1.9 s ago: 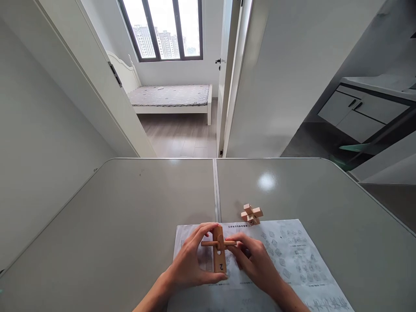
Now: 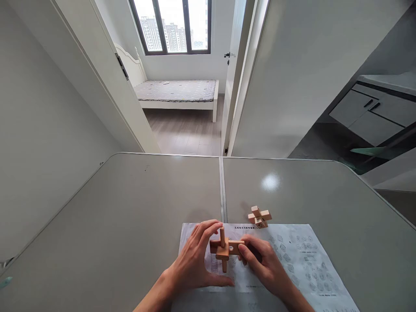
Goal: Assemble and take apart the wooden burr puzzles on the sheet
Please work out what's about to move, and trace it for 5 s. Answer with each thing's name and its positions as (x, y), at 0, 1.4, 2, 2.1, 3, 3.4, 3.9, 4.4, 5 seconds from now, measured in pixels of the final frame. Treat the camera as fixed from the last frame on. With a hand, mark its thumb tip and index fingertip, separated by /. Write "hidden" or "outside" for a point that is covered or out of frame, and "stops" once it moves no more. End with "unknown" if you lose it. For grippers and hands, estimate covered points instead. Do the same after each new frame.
brown wooden slat with hooked notch: (223, 251) (198, 216) stops
brown wooden slat with oval slot, marked 2: (224, 248) (224, 253) (229, 250) (229, 249) (225, 249) (217, 254) (191, 228) stops
brown wooden slat with side notch, marked 1: (229, 248) (228, 249) (231, 245) (232, 244) (228, 245) (238, 242) (238, 227) (219, 225) (213, 224)
left hand: (230, 283)/(223, 226) (205, 223)/(191, 205) (206, 226)/(199, 207) (204, 225)/(201, 209) (229, 268)/(222, 226) (222, 270)/(216, 232) (196, 240)/(188, 210) (197, 238)/(186, 212) (193, 237)/(185, 210)
right hand: (240, 246)/(244, 262) (239, 243)/(243, 260) (244, 238)/(245, 253) (244, 238)/(244, 253) (241, 238)/(243, 255) (253, 234)/(257, 252) (249, 224)/(249, 237) (224, 234)/(229, 248) (220, 235)/(226, 250)

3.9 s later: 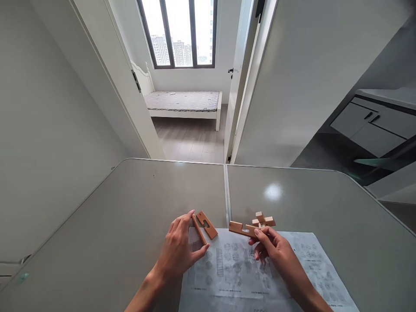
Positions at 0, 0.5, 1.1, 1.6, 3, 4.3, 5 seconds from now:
brown wooden slat with side notch, marked 1: (244, 230) (221, 223) (212, 220) (215, 218) (247, 214) stops
pale wooden burr puzzle: (263, 221) (263, 221) (263, 221) (263, 221) (263, 221) (264, 215) (240, 224)
left hand: (204, 242)/(197, 212) (204, 241)/(194, 214) (201, 239)/(194, 213) (203, 238)/(194, 211) (205, 233)/(201, 209) (204, 233)/(201, 213) (223, 235)/(222, 220)
right hand: (256, 228)/(256, 241) (231, 237)/(236, 252) (226, 238)/(232, 254) (226, 238)/(232, 252) (241, 231)/(244, 245) (257, 219)/(257, 211) (249, 236)/(245, 245)

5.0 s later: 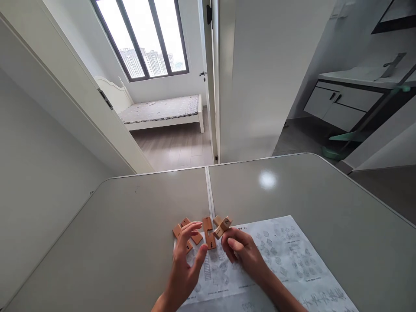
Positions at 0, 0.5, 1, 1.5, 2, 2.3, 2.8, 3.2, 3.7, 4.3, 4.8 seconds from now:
pale wooden burr puzzle: (222, 226) (219, 236) (214, 233) (217, 238) (220, 243) (219, 242) (219, 244) (218, 243) (218, 243) (221, 247) (222, 251)
right hand: (227, 238)/(225, 247) (232, 235)/(236, 253) (226, 229)/(224, 234) (226, 237)/(220, 238) (219, 253)/(224, 273) (217, 253)/(223, 270) (216, 253)/(228, 271) (216, 252)/(229, 267) (216, 252)/(229, 265) (216, 257)/(216, 267) (217, 258)/(219, 269)

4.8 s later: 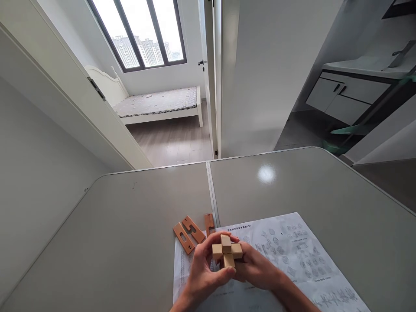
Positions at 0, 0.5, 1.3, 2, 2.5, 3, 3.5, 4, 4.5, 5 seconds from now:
pale wooden burr puzzle: (227, 251) (217, 238) (221, 246) (220, 247) (222, 248) (218, 242) (222, 246) (222, 247) (224, 250) (225, 249)
left hand: (234, 268)/(232, 236) (225, 249)/(218, 228) (220, 264)/(230, 239) (228, 268)/(227, 237) (234, 266)/(224, 233) (229, 258)/(219, 228) (228, 266)/(224, 233) (227, 265)/(223, 232) (231, 269)/(225, 234) (231, 267)/(227, 233)
right hand: (223, 261)/(224, 272) (226, 237)/(225, 255) (224, 259)/(220, 271) (219, 258)/(227, 278) (219, 253)/(220, 261) (227, 242)/(217, 244) (226, 244)/(216, 250) (227, 241)/(215, 233) (228, 240)/(218, 235) (229, 239)/(218, 237)

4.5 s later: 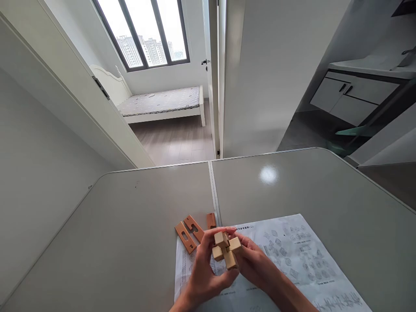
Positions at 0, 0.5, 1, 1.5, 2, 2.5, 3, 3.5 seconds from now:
pale wooden burr puzzle: (226, 250) (227, 249) (224, 246) (206, 226) (212, 229) (221, 238) (223, 238) (232, 243)
pale notched wooden bar: hidden hidden hidden (237, 245) (238, 253) (239, 262) (240, 273) (240, 273)
left hand: (233, 269)/(228, 234) (233, 267)/(229, 233) (234, 262)/(227, 230) (196, 226)/(212, 217) (213, 236)/(216, 219) (229, 253)/(226, 226) (227, 253)/(227, 228) (233, 259)/(228, 230)
right hand: (231, 240)/(220, 235) (231, 239)/(220, 236) (237, 231)/(214, 243) (225, 239)/(222, 241) (221, 250)/(215, 242) (226, 244)/(216, 245) (233, 237)/(231, 260) (245, 232)/(246, 250)

